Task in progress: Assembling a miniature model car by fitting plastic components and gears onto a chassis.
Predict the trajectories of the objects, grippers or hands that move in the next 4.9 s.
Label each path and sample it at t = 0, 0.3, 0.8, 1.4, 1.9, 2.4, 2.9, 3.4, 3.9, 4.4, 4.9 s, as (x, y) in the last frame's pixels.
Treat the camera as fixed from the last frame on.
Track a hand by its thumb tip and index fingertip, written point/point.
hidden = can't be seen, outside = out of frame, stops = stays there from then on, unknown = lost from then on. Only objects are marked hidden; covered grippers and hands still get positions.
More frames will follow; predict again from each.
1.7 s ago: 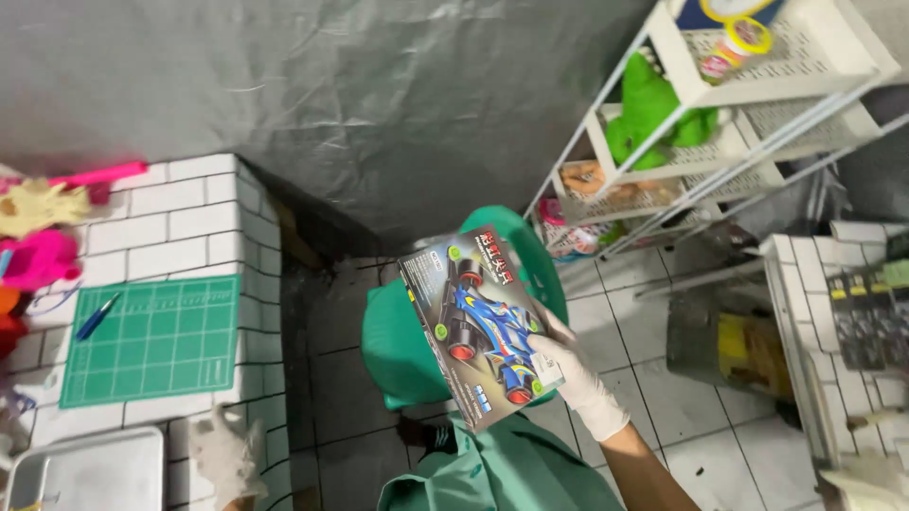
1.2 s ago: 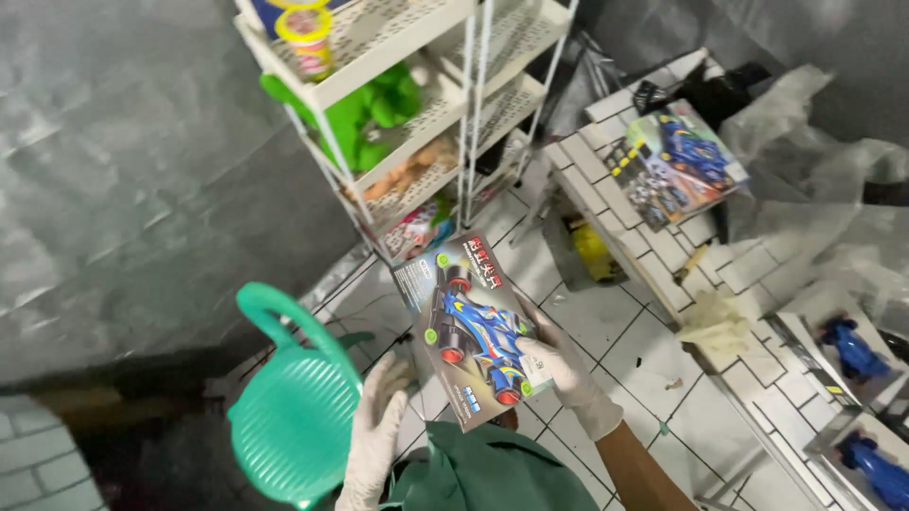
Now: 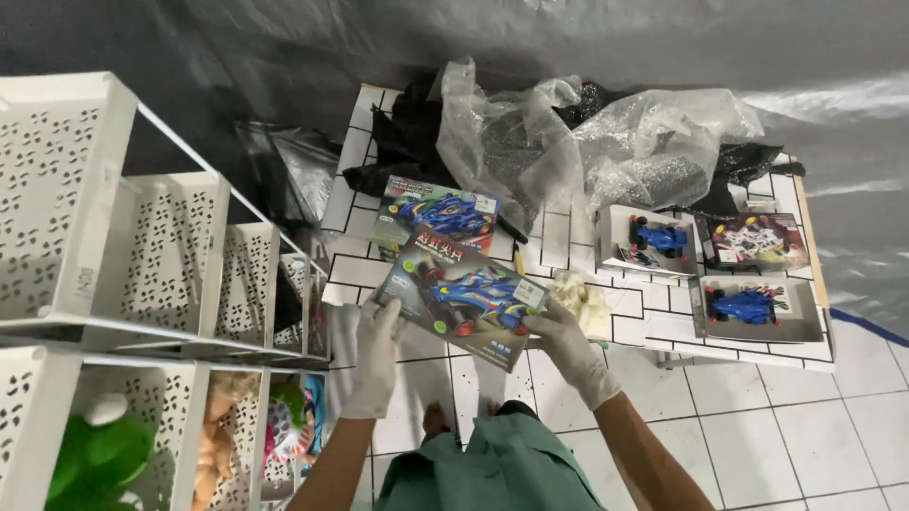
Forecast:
grey model kit box with blue car picture: (462, 297) (451, 230) (436, 213) (435, 219) (432, 215) (432, 215) (432, 215) (432, 215) hidden hidden hidden
left hand: (402, 295)/(383, 291) (381, 230)/(372, 229) (373, 213)/(366, 211) (375, 223)/(370, 222) (372, 302)/(370, 306) (410, 509)/(423, 505) outside outside outside outside outside
right hand: (519, 317)/(521, 289) (502, 239)/(508, 219) (486, 202)/(489, 193) (489, 210)/(497, 204) (541, 262)/(537, 268) (515, 329)/(514, 341) (540, 431)/(536, 434) outside outside outside outside

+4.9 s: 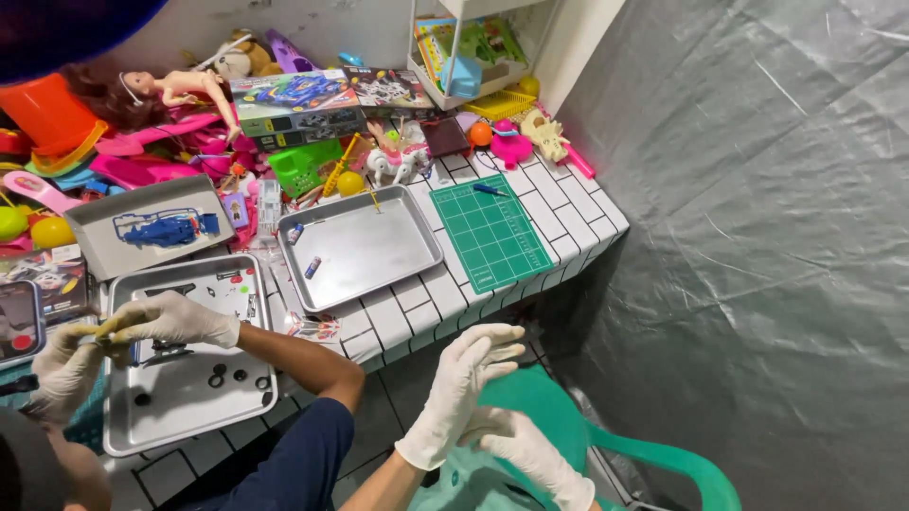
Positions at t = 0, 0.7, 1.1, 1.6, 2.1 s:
left hand: (490, 338)/(511, 332) (476, 285)/(461, 235) (481, 226)/(491, 218) (569, 184)/(566, 183) (561, 182)/(558, 189)
right hand: (470, 435)/(455, 429) (427, 423)/(447, 430) (470, 317)/(471, 326) (608, 77)/(590, 45) (588, 40)/(587, 13)

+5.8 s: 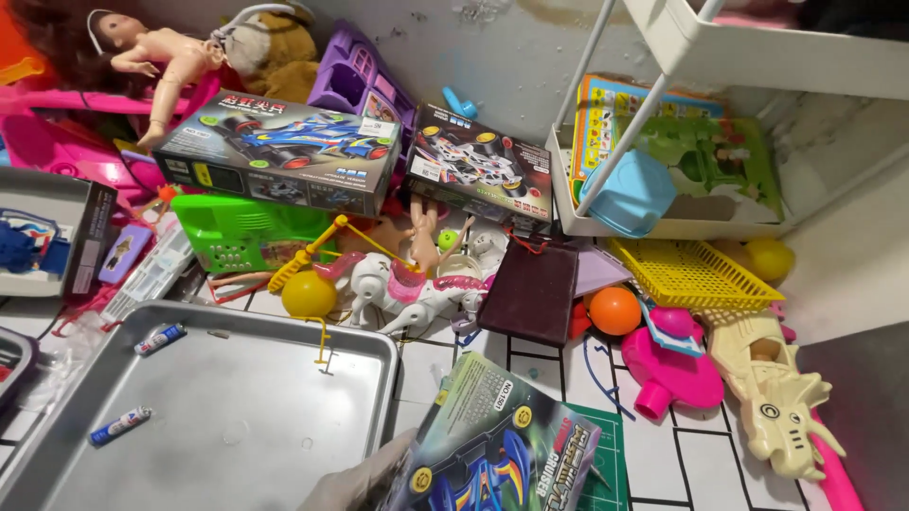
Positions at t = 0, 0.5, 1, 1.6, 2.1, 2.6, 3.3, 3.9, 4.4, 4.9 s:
colourful kit box lid with blue car picture: (497, 447) outside outside outside outside outside outside outside outside outside
left hand: outside/(429, 428) outside (475, 506)/(469, 447) outside/(445, 442) outside/(468, 501) outside/(464, 496) outside/(467, 502) outside outside outside

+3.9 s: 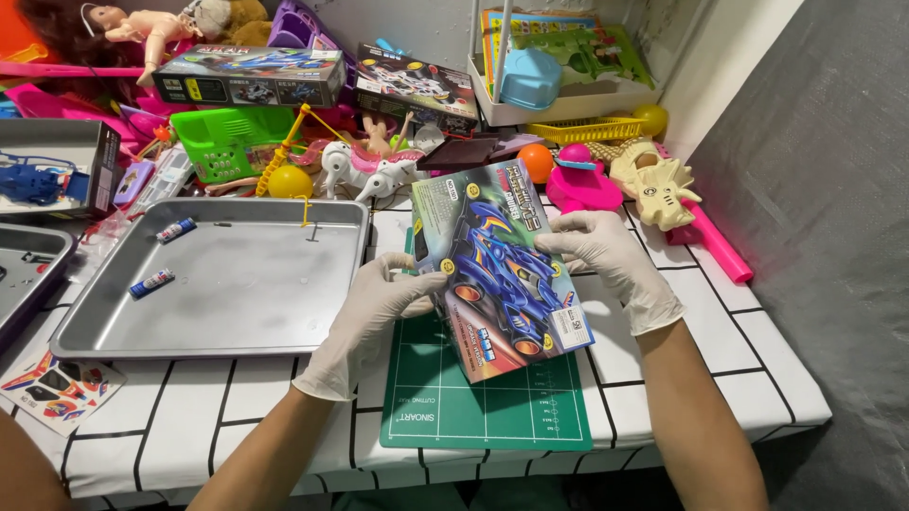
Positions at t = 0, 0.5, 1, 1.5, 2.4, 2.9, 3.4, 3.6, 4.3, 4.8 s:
colourful kit box lid with blue car picture: (503, 270) (636, 293) (698, 314) (680, 280) (545, 327) (523, 380) (616, 359) (638, 347) (605, 312) (605, 312)
grey cardboard kit box base: hidden hidden (640, 405) (703, 415) (665, 366) (686, 346) (739, 330) (733, 328) (714, 321) (714, 321)
red plastic car body shell: hidden hidden hidden hidden (713, 330) (713, 330) (713, 330) (713, 330) (713, 330) (680, 327)
thin red plastic sprue: hidden hidden hidden hidden hidden (667, 279) (667, 279) (667, 279) (667, 279) (645, 277)
left hand: (461, 279)/(432, 272) (574, 304)/(544, 283) (643, 321)/(611, 302) (640, 296)/(617, 277) (448, 324)/(429, 274) (445, 340)/(460, 334) (587, 323)/(592, 318) (606, 307)/(635, 306) (519, 295)/(530, 277) (472, 265)/(484, 250)
right hand: (532, 244)/(547, 232) (671, 261)/(661, 258) (723, 278)/(702, 288) (716, 237)/(685, 251) (694, 311)/(706, 281) (745, 351)/(722, 320) (799, 342)/(777, 312) (794, 342)/(772, 316) (691, 276)/(699, 249) (689, 262)/(679, 246)

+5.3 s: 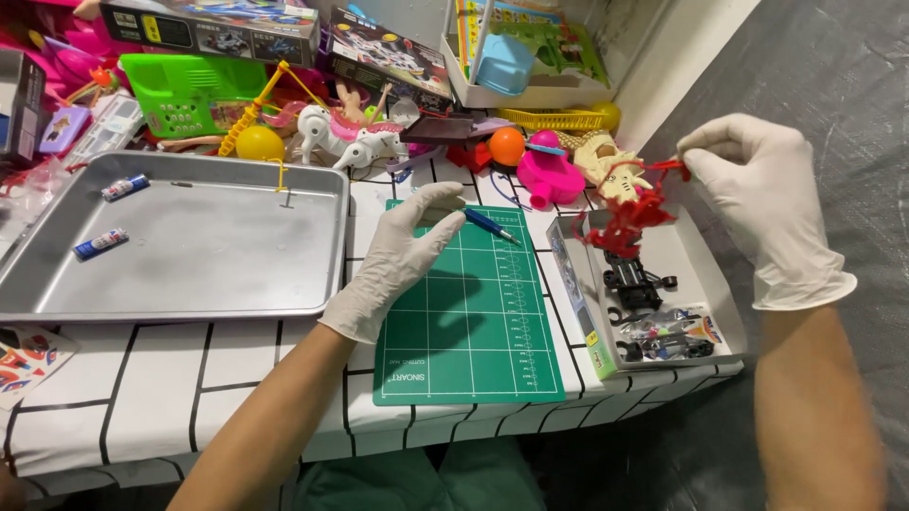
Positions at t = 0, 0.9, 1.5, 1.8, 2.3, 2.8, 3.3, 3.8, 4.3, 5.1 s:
red plastic car body shell: (626, 221) (415, 266) (423, 278) (423, 270) (409, 280) (376, 280) (295, 237) (329, 229) (393, 231) (373, 216)
thin red plastic sprue: (662, 166) (405, 194) (422, 214) (423, 203) (431, 211) (403, 194) (372, 177) (339, 158) (370, 181) (320, 158)
left hand: (462, 217)/(464, 188) (434, 243)/(444, 209) (430, 250)/(439, 241) (427, 221)/(437, 218) (416, 215)/(428, 224) (402, 214)/(407, 216) (287, 159)/(298, 157) (345, 155)/(355, 151) (419, 226)/(406, 180) (351, 180)/(343, 161)
right hand: (688, 161)/(677, 147) (443, 189)/(441, 169) (455, 206)/(441, 205) (455, 201)/(438, 198) (446, 204)/(438, 208) (429, 202)/(419, 217) (335, 225)/(304, 215) (359, 188)/(351, 166) (403, 194)/(404, 184) (492, 146)/(498, 120)

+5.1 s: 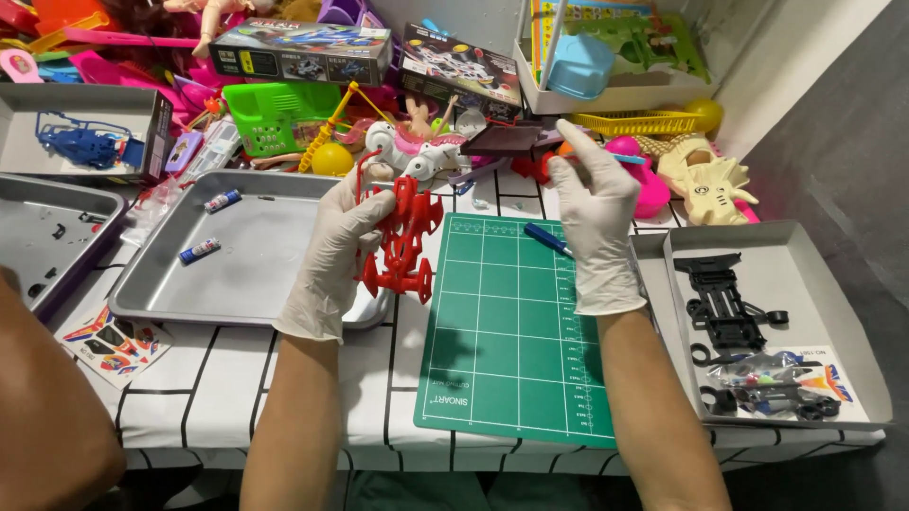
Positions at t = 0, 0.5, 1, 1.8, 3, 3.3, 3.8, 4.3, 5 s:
red plastic car body shell: (406, 237) (430, 221) (474, 211) (484, 232) (483, 226) (493, 220) (543, 225) (509, 218) (513, 208)
thin red plastic sprue: (361, 177) (373, 180) (432, 181) (445, 201) (437, 219) (444, 217) (404, 184) (416, 195) (430, 174)
left hand: (396, 197)/(391, 177) (419, 184)/(414, 165) (415, 176)/(435, 164) (462, 211)/(457, 200) (451, 209)/(453, 217) (459, 206)/(457, 206) (429, 196)/(424, 186) (421, 185)/(422, 173) (437, 188)/(432, 176)
right hand: (549, 157)/(555, 129) (538, 165)/(530, 143) (459, 223)/(468, 186) (465, 232)/(466, 196) (465, 227)/(459, 223) (474, 231)/(476, 227) (523, 209)/(520, 197) (501, 185)/(503, 184) (528, 163)/(518, 161)

